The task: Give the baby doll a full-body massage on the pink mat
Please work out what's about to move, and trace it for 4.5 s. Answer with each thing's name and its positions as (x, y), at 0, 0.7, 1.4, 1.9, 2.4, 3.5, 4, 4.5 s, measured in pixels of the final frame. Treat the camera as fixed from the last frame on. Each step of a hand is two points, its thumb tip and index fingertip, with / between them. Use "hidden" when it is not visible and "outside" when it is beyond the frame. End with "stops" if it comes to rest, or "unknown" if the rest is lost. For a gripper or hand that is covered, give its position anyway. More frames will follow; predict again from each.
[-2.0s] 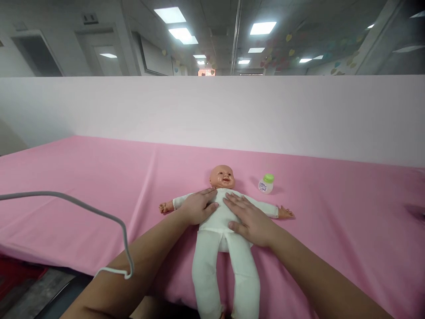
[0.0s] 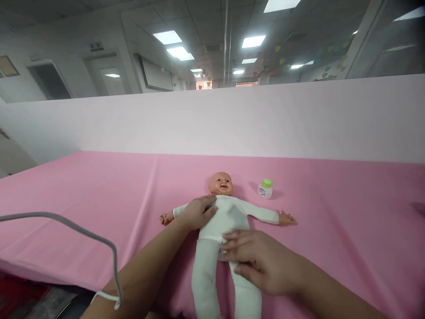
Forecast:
left hand: (216, 208)/(219, 198) (217, 213)/(218, 197) (229, 244)/(236, 242) (226, 224)/(230, 210) (214, 205)/(215, 198) (214, 205)/(214, 199) (182, 208)/(180, 203) (173, 221)/(170, 218)
right hand: (235, 269)/(215, 262) (232, 218)/(234, 201) (238, 218)/(241, 204) (238, 218)/(241, 205) (245, 229)/(240, 214) (250, 221)/(250, 207) unknown

